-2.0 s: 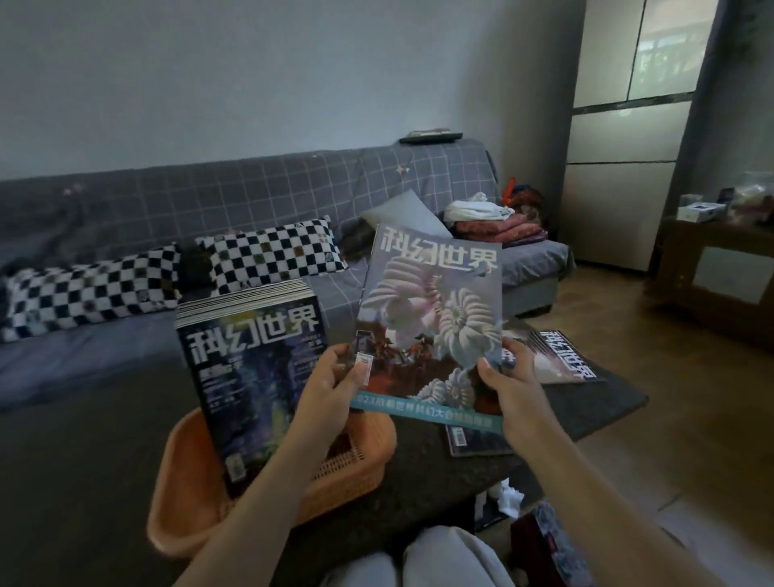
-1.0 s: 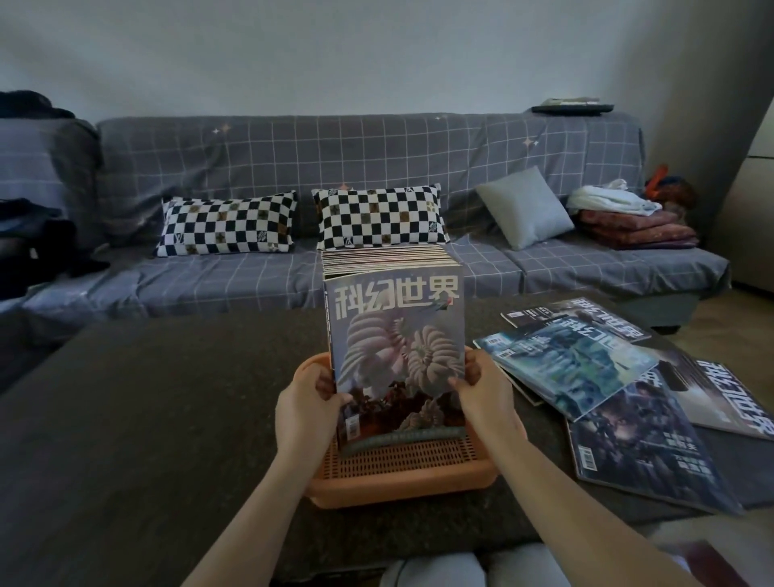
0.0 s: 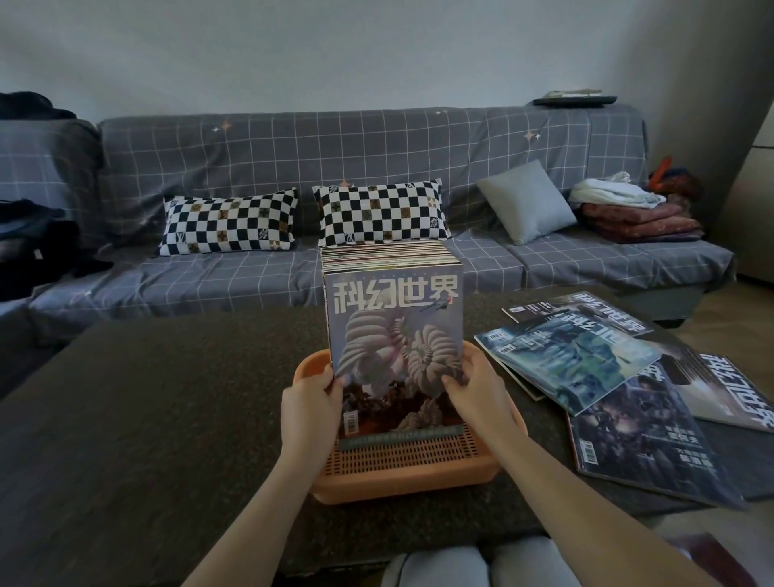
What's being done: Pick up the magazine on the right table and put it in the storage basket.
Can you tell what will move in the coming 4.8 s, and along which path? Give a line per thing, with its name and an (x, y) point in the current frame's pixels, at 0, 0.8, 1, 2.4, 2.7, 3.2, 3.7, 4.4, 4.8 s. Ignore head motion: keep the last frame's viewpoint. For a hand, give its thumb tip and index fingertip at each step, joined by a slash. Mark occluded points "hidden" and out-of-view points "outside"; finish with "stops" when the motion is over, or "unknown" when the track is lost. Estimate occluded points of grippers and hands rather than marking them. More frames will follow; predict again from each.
magazine with teal mountain landscape cover: (568, 359) (568, 359) (568, 359) (612, 350) (599, 331) (439, 333) (399, 362) stops
left hand: (341, 376)/(344, 373) (451, 381)/(454, 384) (497, 374)/(502, 373) (575, 337)/(561, 332) (541, 330)/(538, 332) (376, 349)/(376, 339) (348, 390)/(336, 378) (342, 383)/(339, 372) (352, 376)/(331, 366)
right hand: (442, 371)/(453, 343) (496, 385)/(504, 364) (543, 387)/(550, 373) (633, 386)/(638, 409) (634, 367)/(640, 365) (487, 351)/(496, 340) (452, 376)/(457, 344) (450, 372)/(461, 338) (455, 373)/(461, 339)

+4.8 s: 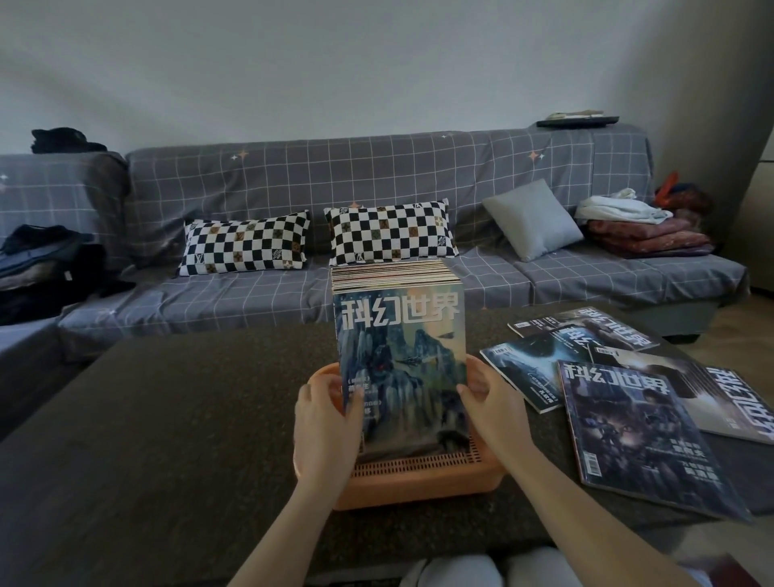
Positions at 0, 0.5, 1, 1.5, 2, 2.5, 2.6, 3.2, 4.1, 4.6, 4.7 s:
magazine with dark purple sci-fi characters cover: (641, 436) (641, 436) (647, 424) (660, 426) (552, 344) (415, 353) (412, 364) (408, 377) (405, 375) (387, 372) (387, 372)
left hand: (360, 386)/(341, 377) (508, 399)/(511, 398) (602, 434)/(583, 418) (602, 435)/(599, 424) (483, 371)/(492, 367) (359, 386)/(357, 374) (354, 390)/(351, 377) (360, 408)/(349, 399) (363, 390)/(345, 387) (502, 387)/(506, 386) (535, 386)/(538, 385)
right hand: (458, 385)/(464, 352) (535, 410)/(541, 387) (678, 461)/(690, 448) (702, 483)/(709, 497) (603, 400)/(602, 383) (464, 385)/(463, 365) (460, 385)/(461, 362) (459, 400)/(466, 358) (454, 393)/(469, 353) (535, 401)/(543, 377) (566, 403)/(573, 381)

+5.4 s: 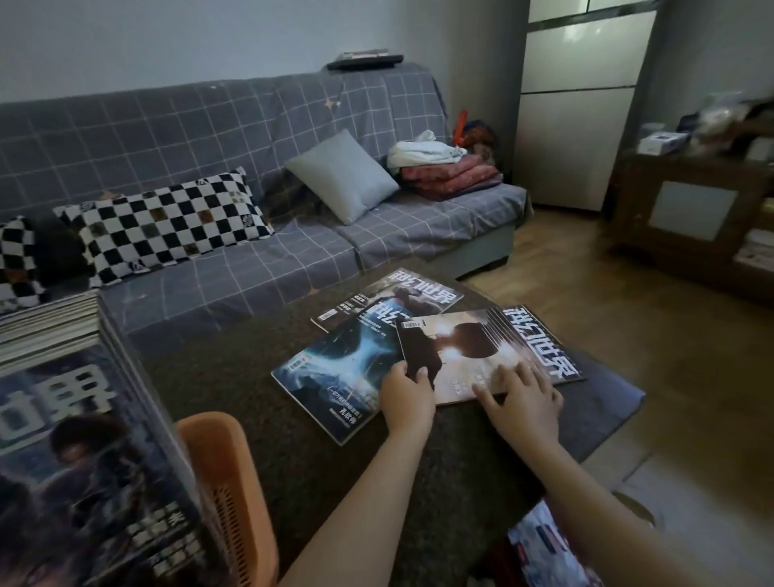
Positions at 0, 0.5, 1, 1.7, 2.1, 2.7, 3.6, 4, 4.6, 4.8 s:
magazine with brown sphere silhouette cover: (484, 352) (496, 379) (515, 438) (265, 455) (50, 469) (89, 516) (75, 534) (58, 543) (26, 534) (26, 534)
left hand: (419, 365)/(403, 360) (478, 415)/(466, 415) (441, 458)/(407, 487) (128, 499)/(116, 473) outside outside outside outside (216, 499)/(224, 507) (296, 418)/(300, 414)
right hand: (477, 381)/(499, 365) (506, 410)/(544, 415) (522, 460)/(547, 407) (337, 561)/(327, 448) (142, 518)/(155, 438) (174, 504)/(180, 461) (158, 520)/(167, 455) (164, 513)/(183, 452) (272, 492)/(280, 455) (349, 440)/(355, 410)

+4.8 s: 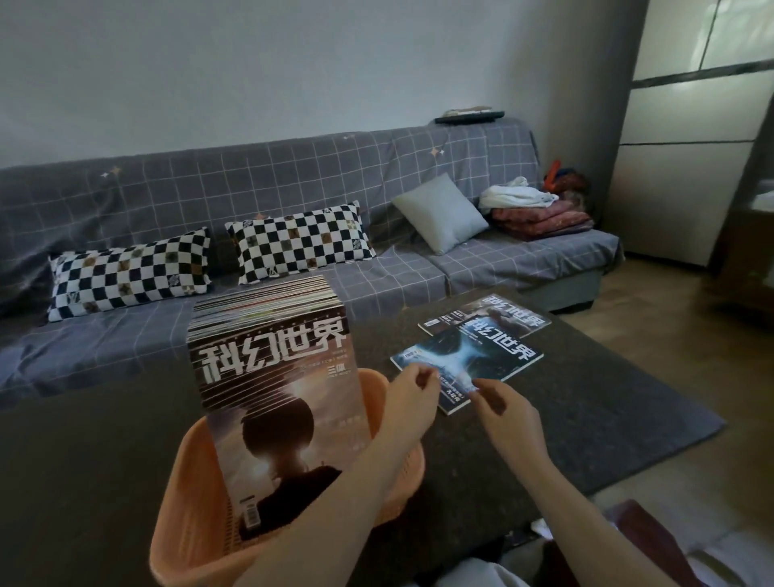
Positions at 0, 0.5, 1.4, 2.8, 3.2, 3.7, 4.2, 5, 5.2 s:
magazine with dark blue glowing nebula cover: (467, 361) (467, 364) (503, 342) (310, 419) (312, 418) (309, 417) (306, 414) (253, 388) (253, 388)
left hand: (436, 372)/(438, 370) (454, 340)/(444, 336) (469, 330)/(466, 327) (245, 451)/(231, 444) (241, 450)/(218, 443) (229, 444)/(221, 420) (243, 442)/(236, 433) (460, 346)/(458, 345) (462, 333)/(453, 334)
right hand: (471, 394)/(474, 378) (494, 369)/(511, 360) (543, 367)/(546, 366) (354, 416)/(363, 374) (354, 417)/(367, 380) (344, 419)/(355, 369) (352, 417)/(360, 371) (498, 367)/(502, 352) (493, 359)/(499, 348)

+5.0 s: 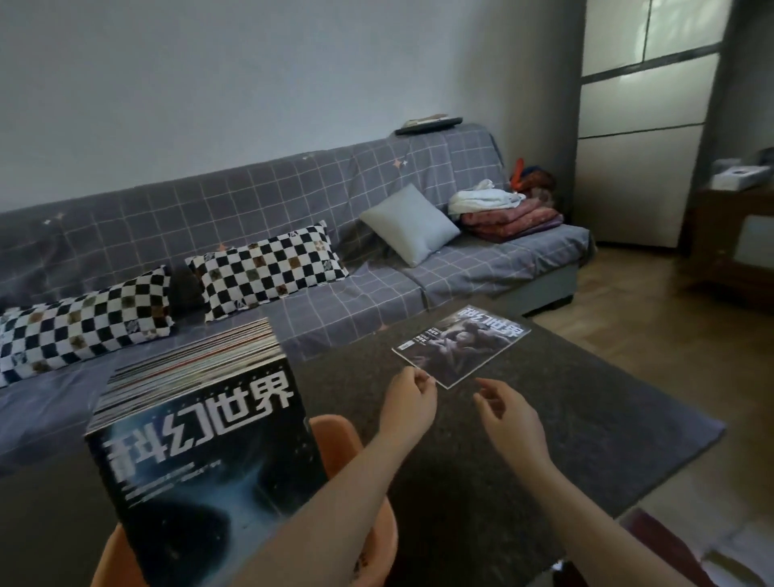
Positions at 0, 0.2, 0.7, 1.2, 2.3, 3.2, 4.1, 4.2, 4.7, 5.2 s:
magazine with gray figure and robot cover: (461, 344) (461, 344) (466, 342) (469, 356) (246, 457) (239, 505) (236, 502) (231, 504) (227, 502) (234, 497)
left hand: (431, 376)/(429, 375) (435, 357)/(427, 358) (437, 345)/(412, 334) (445, 357)/(427, 349) (179, 550)/(155, 536) (168, 557)/(136, 558) (159, 489)/(158, 428) (156, 493)/(157, 432) (162, 498)/(155, 437) (164, 493)/(152, 435)
right hand: (474, 396)/(477, 378) (470, 383)/(476, 369) (455, 364)/(466, 355) (490, 389)/(505, 377) (321, 465)/(323, 443) (309, 488)/(322, 428) (269, 443)/(271, 406) (268, 448)/(270, 406) (256, 453)/(268, 406) (267, 449)/(273, 411)

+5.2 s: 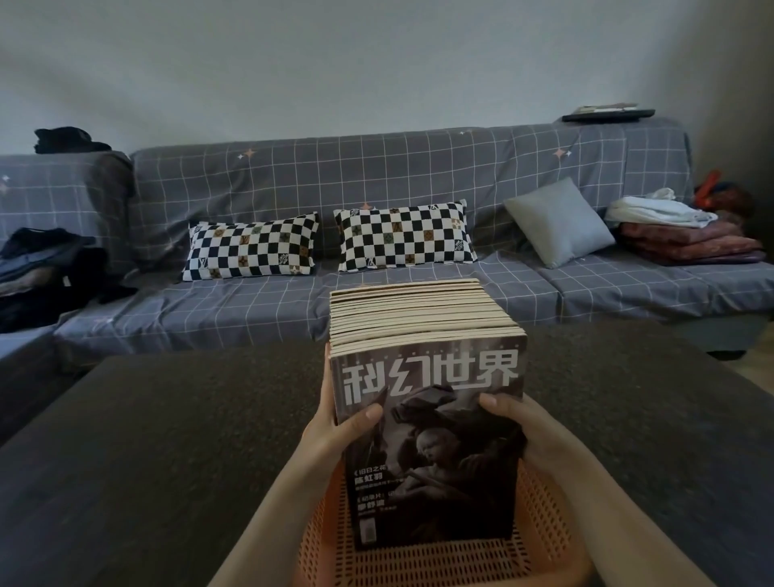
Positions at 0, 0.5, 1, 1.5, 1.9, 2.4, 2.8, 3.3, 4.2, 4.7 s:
magazine with gray figure and robot cover: (431, 443) (428, 439) (427, 441) (426, 439) (429, 433) (468, 405) (532, 369) (590, 333) (649, 295) (651, 290)
orange plastic storage basket: (438, 526) (438, 526) (438, 526) (431, 524) (437, 516) (478, 480) (536, 431) (592, 385) (645, 344) (644, 339)
stack of magazines: (417, 310) (417, 306) (415, 302) (414, 302) (416, 301) (457, 285) (520, 264) (577, 243) (632, 222) (632, 219)
left hand: (383, 416)/(349, 359) (390, 422)/(353, 373) (358, 460)/(301, 409) (333, 555)/(316, 510) (338, 559)/(316, 505) (396, 507)/(371, 467) (472, 445)/(446, 425) (545, 388)/(517, 379) (612, 339)/(585, 337) (617, 334)/(589, 333)
right hand: (475, 410)/(460, 374) (460, 415)/(458, 377) (492, 438)/(515, 396) (526, 526)/(547, 496) (532, 524)/(548, 487) (562, 487)/(585, 458) (600, 440)/(645, 438) (660, 393)/(689, 394) (719, 341)/(727, 349) (717, 330)/(722, 338)

